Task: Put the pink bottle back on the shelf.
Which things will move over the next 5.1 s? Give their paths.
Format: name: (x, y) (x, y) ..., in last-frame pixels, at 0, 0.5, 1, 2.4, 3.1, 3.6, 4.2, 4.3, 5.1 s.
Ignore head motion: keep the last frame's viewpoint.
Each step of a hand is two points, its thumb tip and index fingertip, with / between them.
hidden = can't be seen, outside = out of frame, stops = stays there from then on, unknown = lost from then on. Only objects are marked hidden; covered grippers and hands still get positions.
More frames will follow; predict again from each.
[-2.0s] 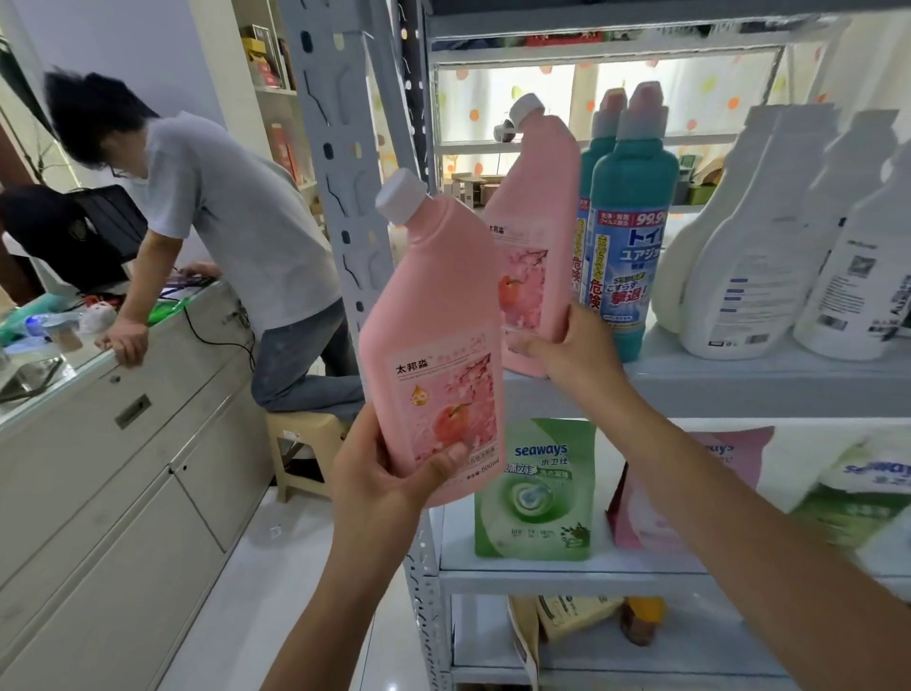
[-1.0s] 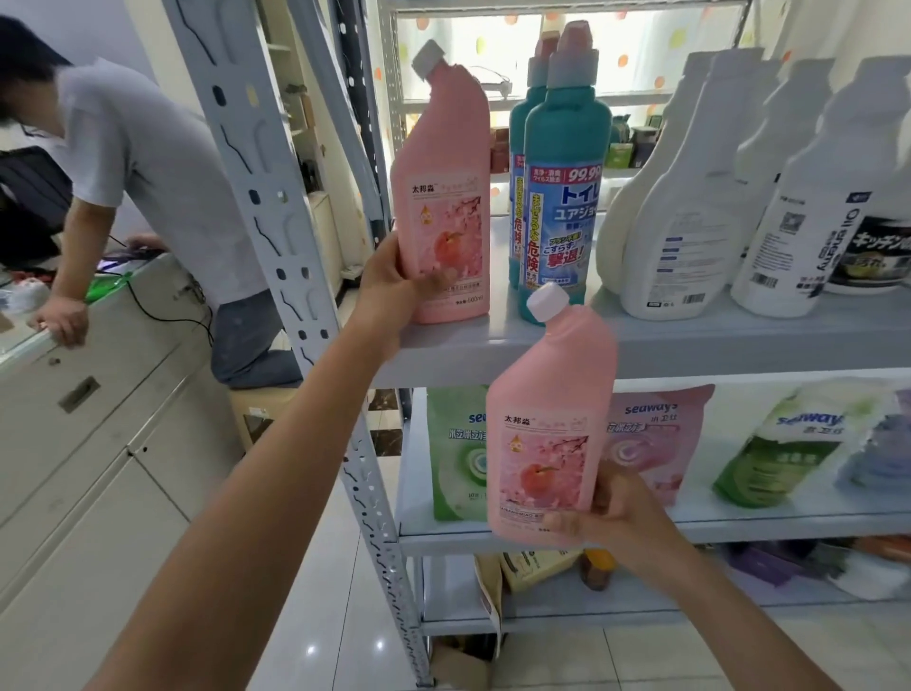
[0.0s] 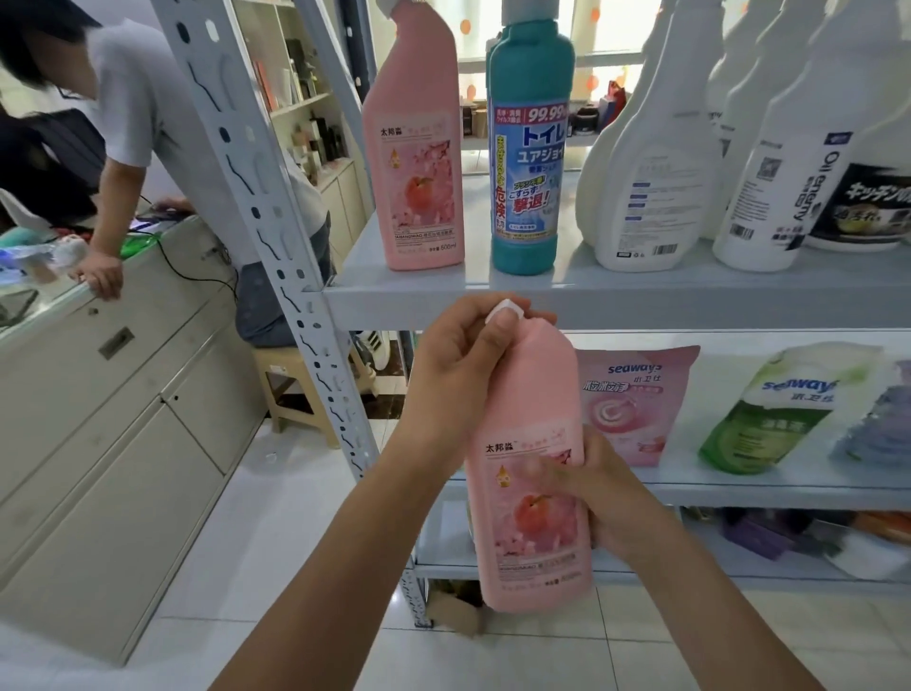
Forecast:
pink bottle with peach label: (528, 459) (563, 474) (536, 442) (484, 415) (452, 413) (449, 406) (479, 407) (479, 407) (468, 410)
small white bottle cap: (504, 312) (531, 337) (498, 294) (431, 287) (390, 298) (373, 300) (429, 292) stops
left hand: (507, 308)/(527, 307) (527, 346)/(535, 307) (495, 299)/(494, 283) (439, 302)/(443, 268) (385, 294)/(397, 302) (374, 266)/(383, 301) (436, 329)/(427, 272) (438, 325)/(433, 269) (442, 301)/(430, 266)
right hand: (522, 498)/(498, 460) (526, 490)/(542, 458) (500, 458)/(520, 418) (457, 439)/(485, 411) (429, 440)/(458, 399) (425, 436)/(454, 394) (455, 455)/(459, 396) (455, 458)/(459, 399) (455, 446)/(469, 409)

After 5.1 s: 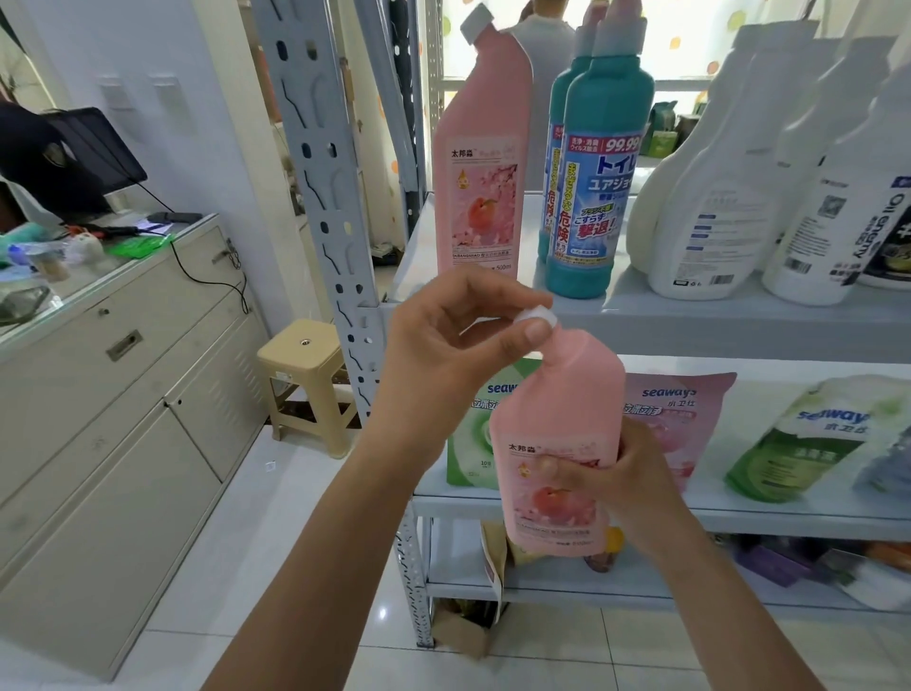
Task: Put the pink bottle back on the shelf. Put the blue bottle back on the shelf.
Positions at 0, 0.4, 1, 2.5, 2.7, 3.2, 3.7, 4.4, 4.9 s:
pink bottle with peach label: (559, 439) (552, 431) (546, 425) (549, 422) (542, 423) (572, 302) (492, 167) (480, 172) (475, 188)
teal-blue toilet cleaner bottle: (598, 171) (598, 171) (598, 171) (598, 171) (598, 171) (598, 171) (598, 171) (594, 176) (612, 191)
small white bottle cap: (537, 319) (532, 312) (521, 305) (536, 294) (524, 294) (588, 145) (488, 5) (475, 24) (476, 14)
left hand: (548, 330)/(536, 295) (538, 321)/(516, 247) (533, 300)/(478, 218) (537, 312)/(478, 195) (538, 305)/(487, 193) (533, 415)/(515, 362) (477, 273)/(458, 240) (469, 257)/(461, 243) (486, 264)/(477, 241)
right hand: (539, 475)/(540, 435) (526, 460)/(533, 427) (504, 458)/(529, 426) (517, 457)/(522, 415) (514, 454)/(525, 422) (518, 351)/(541, 311) (578, 195)/(639, 149) (533, 260)/(593, 230) (535, 286)/(608, 253)

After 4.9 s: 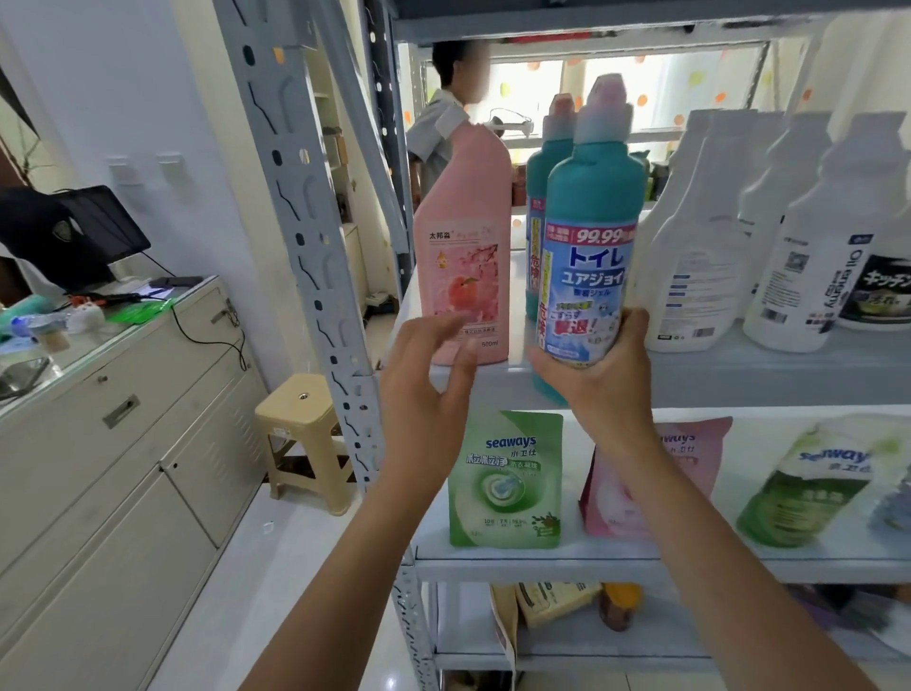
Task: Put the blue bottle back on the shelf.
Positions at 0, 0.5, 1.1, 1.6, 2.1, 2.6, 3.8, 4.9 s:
teal-blue toilet cleaner bottle: (588, 261) (555, 554) (584, 564) (584, 509) (593, 497) (674, 476) (707, 545) (815, 542)
left hand: (473, 336)/(464, 312) (581, 387)/(575, 398) (618, 421)/(592, 435) (589, 371)/(573, 389) (583, 345)/(574, 364) (642, 467)/(687, 509) unknown
right hand: (523, 350)/(590, 316) outside/(507, 578) (549, 648)/(548, 533) (523, 546)/(580, 474) (530, 515)/(583, 451) (628, 427)/(638, 411) (748, 397)/(657, 403) (752, 424)/(775, 395)

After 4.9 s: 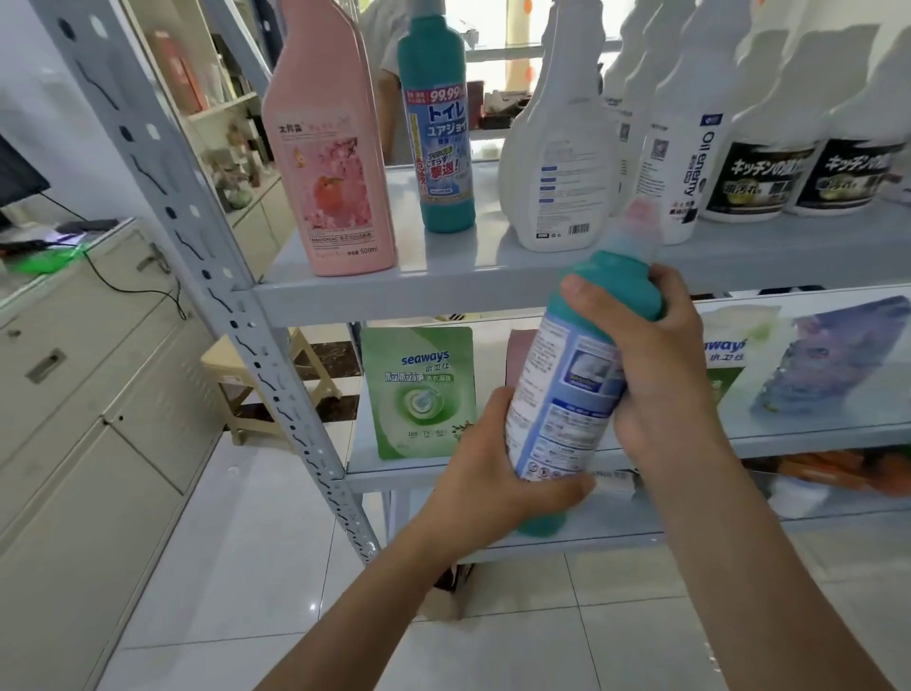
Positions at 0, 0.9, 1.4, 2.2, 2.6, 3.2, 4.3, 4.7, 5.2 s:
teal-blue toilet cleaner bottle: (576, 378) (454, 326) (306, 253) (306, 233) (384, 162) (451, 128) stops
teal-blue toilet cleaner bottle: (437, 121) (437, 121) (437, 121) (435, 137) (531, 200) (547, 279) (473, 355) (463, 401) (453, 382)
left hand: (598, 483)/(553, 404) (500, 394)/(475, 334) (381, 327)/(335, 273) (364, 311)/(341, 257) (439, 264)/(397, 199) (484, 178)/(453, 140) (497, 247)/(476, 247) (495, 247)/(470, 259) (467, 260)/(457, 265)
right hand: (560, 291)/(599, 269) (479, 236)/(468, 202) (429, 211)/(468, 164) (399, 212)/(448, 175) (474, 293)/(517, 244) (494, 355)/(537, 310) (463, 463)/(487, 374) (462, 446)/(443, 406) (426, 468)/(458, 399)

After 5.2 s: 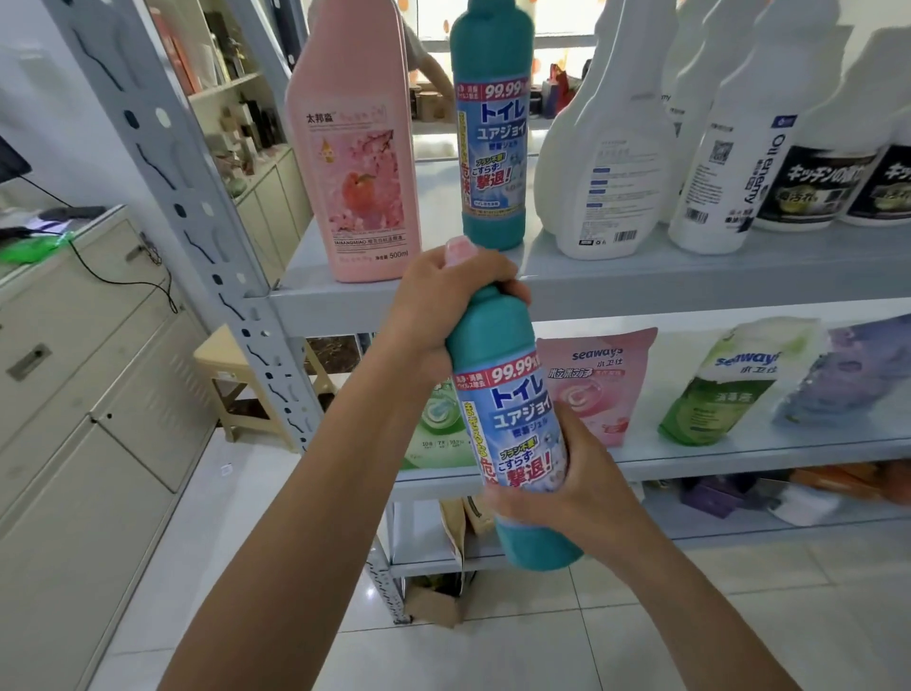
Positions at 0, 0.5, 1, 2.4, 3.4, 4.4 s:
teal-blue toilet cleaner bottle: (510, 413) (514, 432) (537, 417) (581, 459) (600, 460) (522, 384)
left hand: (516, 272)/(508, 277) (516, 291)/(502, 292) (516, 240)/(509, 253) (517, 344)/(540, 377) (590, 341)/(629, 342) (411, 287)/(494, 282)
right hand: (472, 505)/(501, 424) (468, 497)/(501, 414) (553, 473)/(482, 442) (550, 391)/(464, 426) (607, 606)/(532, 493) (480, 534)/(567, 416)

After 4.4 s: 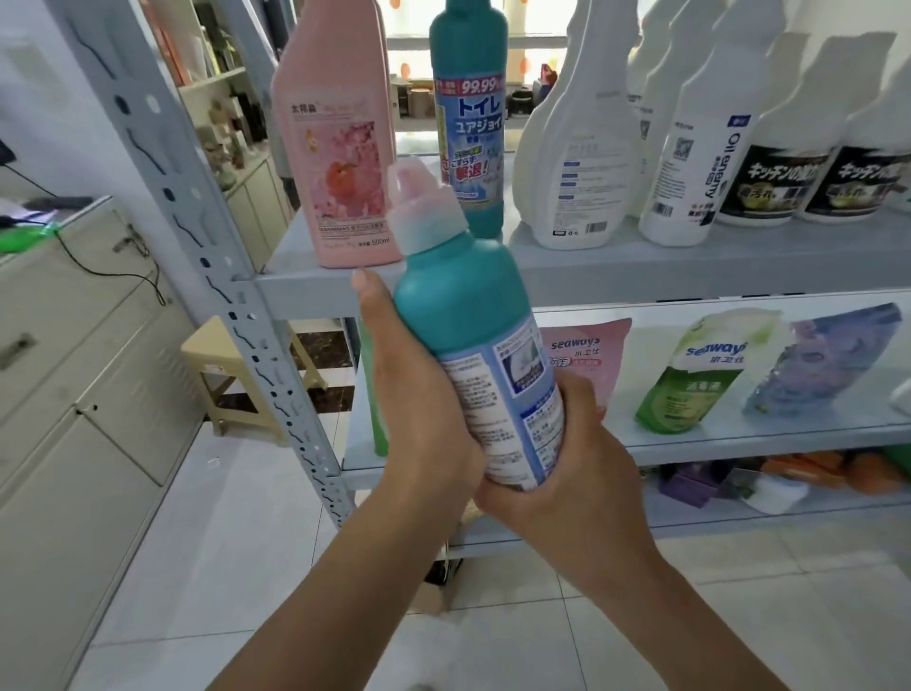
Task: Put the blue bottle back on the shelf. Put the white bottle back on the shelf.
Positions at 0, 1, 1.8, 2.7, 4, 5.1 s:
teal-blue toilet cleaner bottle: (481, 349) (460, 291) (488, 186) (477, 122) stops
white long-necked bottle: (584, 135) (584, 135) (584, 135) (584, 135) (596, 131) (625, 313)
left hand: (385, 264)/(463, 262) (369, 188)/(481, 218) (490, 152)/(484, 116) (421, 307)/(424, 267) (500, 291)/(502, 262) (559, 258)/(582, 290)
right hand: (446, 490)/(525, 383) (454, 436)/(455, 343) (462, 326)/(488, 241) (442, 203)/(490, 162) (564, 238)/(638, 162) (591, 407)/(604, 355)

